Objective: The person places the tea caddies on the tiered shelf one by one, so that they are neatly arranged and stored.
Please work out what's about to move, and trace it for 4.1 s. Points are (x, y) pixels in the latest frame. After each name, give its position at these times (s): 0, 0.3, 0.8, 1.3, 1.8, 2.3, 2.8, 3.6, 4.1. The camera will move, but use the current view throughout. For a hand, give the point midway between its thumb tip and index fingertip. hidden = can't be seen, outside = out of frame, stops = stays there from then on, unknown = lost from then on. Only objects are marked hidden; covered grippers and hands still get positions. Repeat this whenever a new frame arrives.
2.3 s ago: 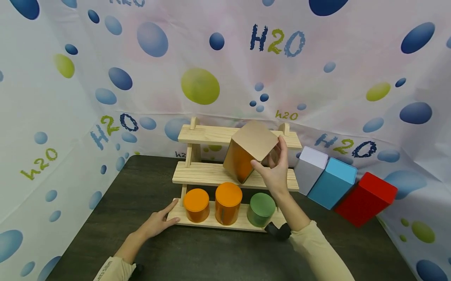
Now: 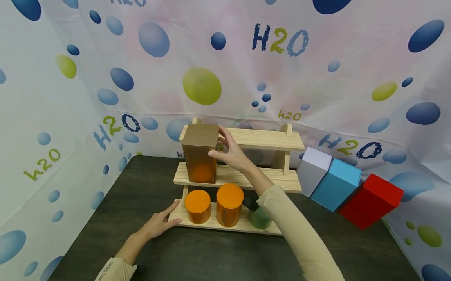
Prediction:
right hand: (214, 137) (213, 137) (219, 138) (251, 145) (274, 155) (310, 160) (365, 172) (390, 194) (393, 198)

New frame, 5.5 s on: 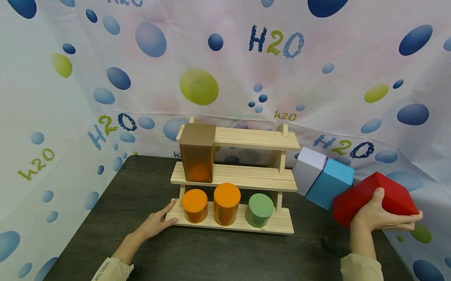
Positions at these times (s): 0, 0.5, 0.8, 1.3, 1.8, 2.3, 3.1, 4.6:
red rectangular tea tin: (373, 201) (371, 189) (354, 173) (296, 157) (262, 155) (251, 157) (241, 154) (230, 155)
right hand: (404, 200) (406, 190) (386, 170) (322, 143) (280, 139) (267, 140) (255, 137) (244, 139)

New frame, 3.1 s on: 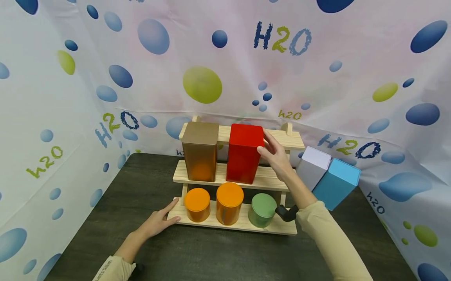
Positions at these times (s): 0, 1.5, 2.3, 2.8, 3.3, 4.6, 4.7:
red rectangular tea tin: (245, 154) (234, 154) stops
right hand: (259, 137) (248, 138) (259, 140) (276, 148) (296, 157) (347, 177) (348, 176)

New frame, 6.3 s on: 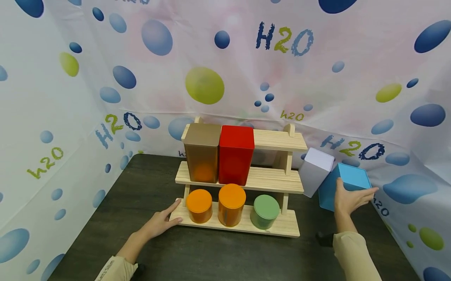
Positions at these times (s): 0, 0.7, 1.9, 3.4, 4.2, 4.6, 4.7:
blue rectangular tea tin: (344, 187) (345, 188) (373, 176) (287, 124) (270, 117) (264, 115) (261, 114)
right hand: (360, 182) (360, 185) (391, 185) (307, 115) (286, 99) (279, 99) (276, 99)

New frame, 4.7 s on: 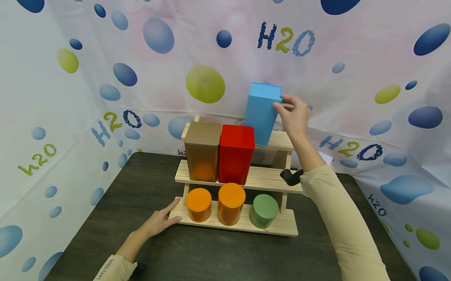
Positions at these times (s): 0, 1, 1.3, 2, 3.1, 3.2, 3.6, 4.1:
blue rectangular tea tin: (262, 113) (232, 108) (226, 107) (213, 106) (210, 105) stops
right hand: (277, 98) (245, 94) (238, 93) (226, 93) (223, 93) (224, 92) (245, 94) (287, 112)

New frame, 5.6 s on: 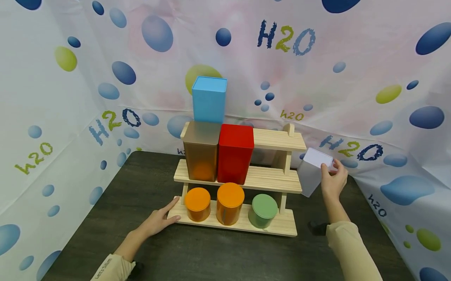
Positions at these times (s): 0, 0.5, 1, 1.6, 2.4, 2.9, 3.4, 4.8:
white rectangular tea tin: (313, 171) (314, 170) (316, 174) (319, 173) (322, 176) (322, 176) (333, 171) (320, 124)
right hand: (329, 162) (320, 167) (326, 169) (328, 169) (332, 171) (331, 171) (348, 161) (343, 104)

